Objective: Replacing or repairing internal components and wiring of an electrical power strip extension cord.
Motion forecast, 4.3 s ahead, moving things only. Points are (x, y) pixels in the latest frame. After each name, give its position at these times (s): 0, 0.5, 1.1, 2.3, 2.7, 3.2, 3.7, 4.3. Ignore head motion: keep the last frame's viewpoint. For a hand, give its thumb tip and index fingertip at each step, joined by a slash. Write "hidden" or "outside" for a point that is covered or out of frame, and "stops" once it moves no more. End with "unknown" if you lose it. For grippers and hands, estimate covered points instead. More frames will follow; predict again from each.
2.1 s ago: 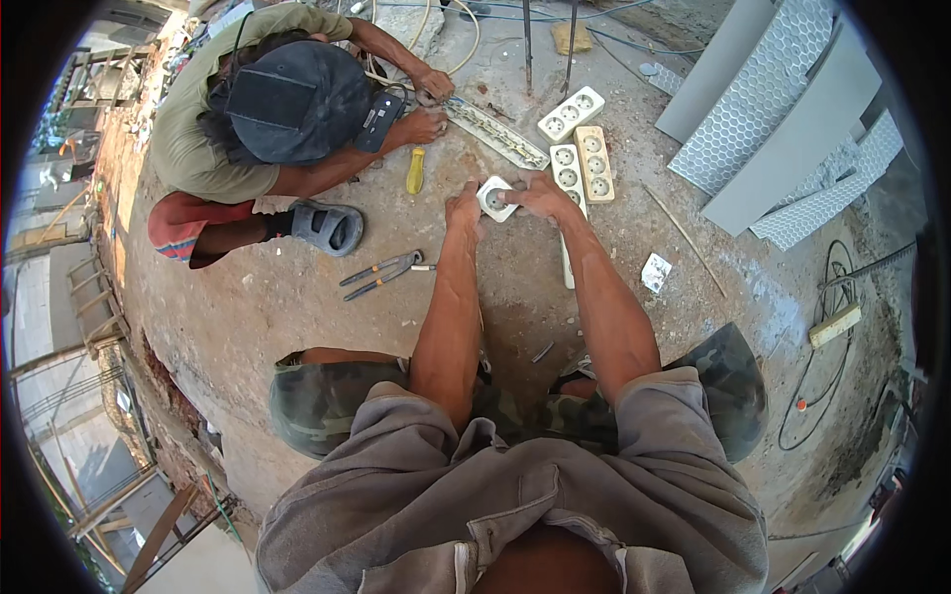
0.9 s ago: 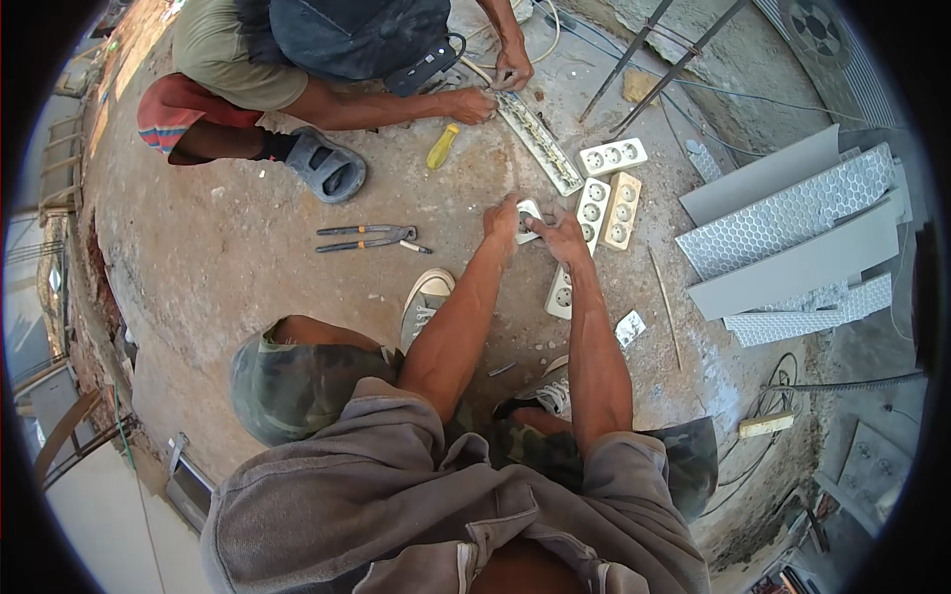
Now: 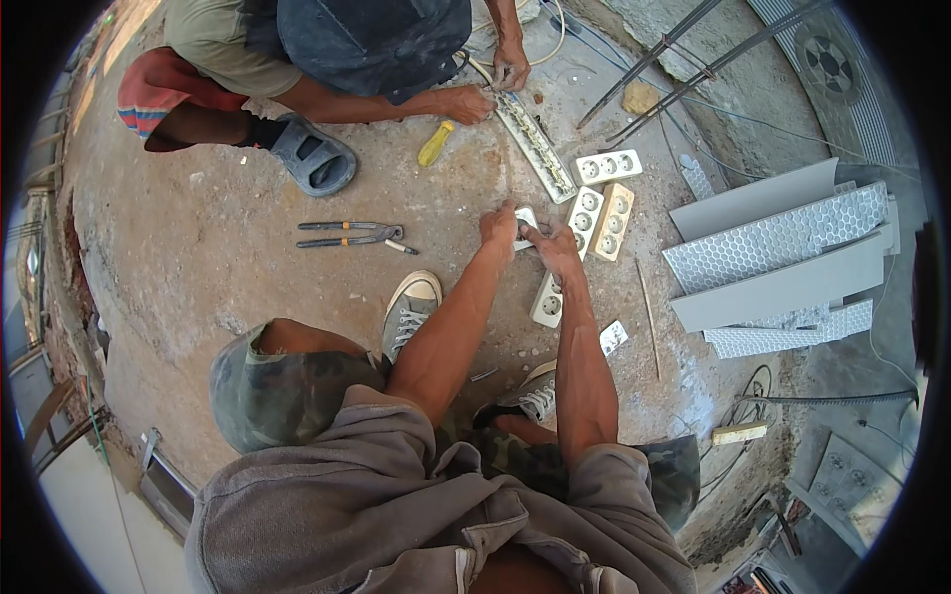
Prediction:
white square single socket: (525, 227) (522, 228) (525, 229) (526, 227) (528, 226) (526, 231) (524, 233) (522, 256)
right hand: (524, 227)/(528, 220) (521, 228)/(526, 221) (523, 229)/(529, 222) (527, 229)/(531, 223) (529, 230)/(539, 224) (527, 233)/(536, 229) (528, 234)/(535, 228) (524, 138)/(517, 113)

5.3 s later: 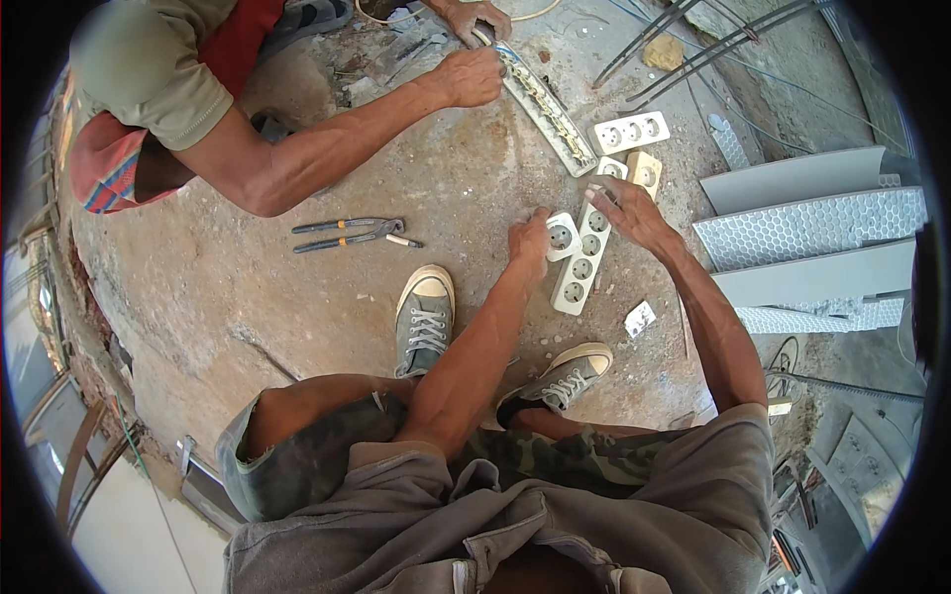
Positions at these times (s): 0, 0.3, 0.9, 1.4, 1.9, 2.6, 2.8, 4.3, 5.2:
white square single socket: (559, 236) (603, 241) (657, 266) (646, 264) (646, 263) (642, 263) (642, 263) (632, 260) (628, 252)
left hand: (545, 207)/(550, 213) (599, 203)/(602, 205) (653, 224)/(656, 227) (645, 222)/(650, 225) (646, 224)/(649, 226) (644, 224)/(649, 225) (644, 224)/(649, 226) (636, 222)/(641, 224) (632, 215)/(636, 218)
right hand: (590, 195)/(590, 179) (617, 251)/(623, 216) (666, 274)/(668, 252) (658, 275)/(664, 252) (655, 275)/(664, 251) (648, 282)/(665, 251) (648, 283)/(664, 253) (636, 282)/(653, 251) (632, 273)/(648, 243)

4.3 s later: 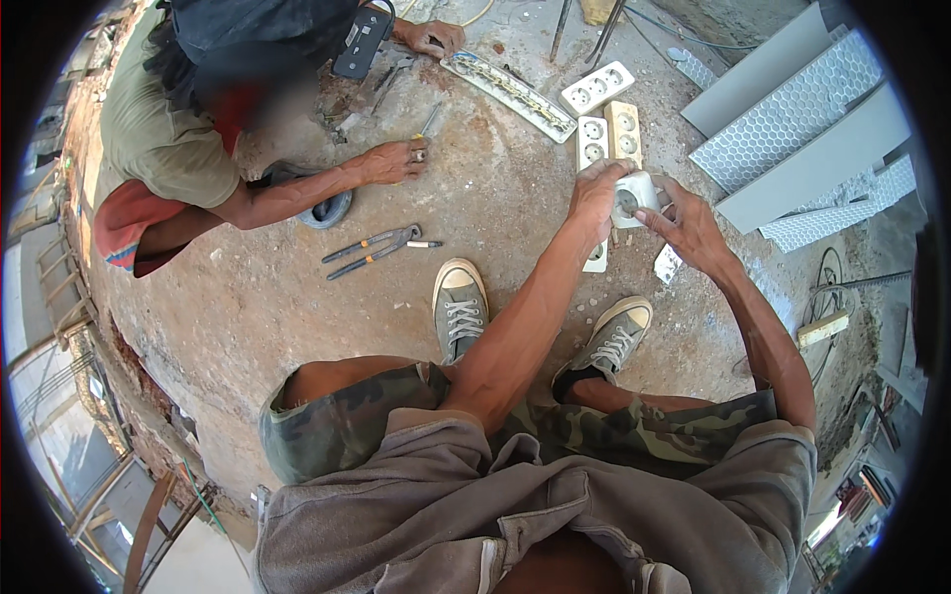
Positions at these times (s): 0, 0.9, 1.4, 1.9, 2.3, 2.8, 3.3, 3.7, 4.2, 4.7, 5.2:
white square single socket: (633, 199) (627, 193) (626, 188) (627, 188) (625, 189) (622, 187) (605, 173) (595, 180) (600, 187) (672, 231) (681, 227)
left hand: (626, 163)/(632, 164) (620, 159)/(626, 160) (616, 153)/(625, 157) (615, 153)/(621, 154) (609, 153)/(618, 155) (604, 152)/(615, 156) (587, 144)/(599, 146) (567, 162)/(581, 167) (577, 164)/(590, 169) (565, 166)/(562, 170) (568, 165)/(563, 169)
right hand: (639, 215)/(649, 184) (633, 207)/(642, 178) (633, 205)/(641, 175) (636, 204)/(643, 170) (634, 206)/(643, 171) (632, 201)/(633, 169) (620, 182)/(618, 159) (605, 190)/(605, 168) (611, 196)/(612, 178) (683, 233)/(677, 217) (707, 224)/(704, 215)

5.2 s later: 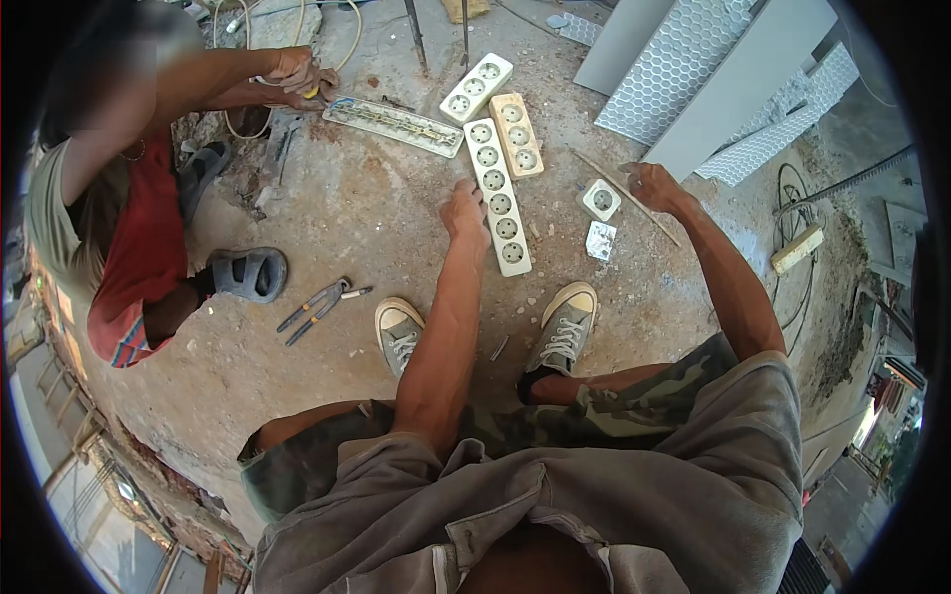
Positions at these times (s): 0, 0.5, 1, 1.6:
right hand: (636, 184)/(631, 176) (633, 177)/(624, 167) (641, 195)/(640, 193) (640, 207)/(637, 194)

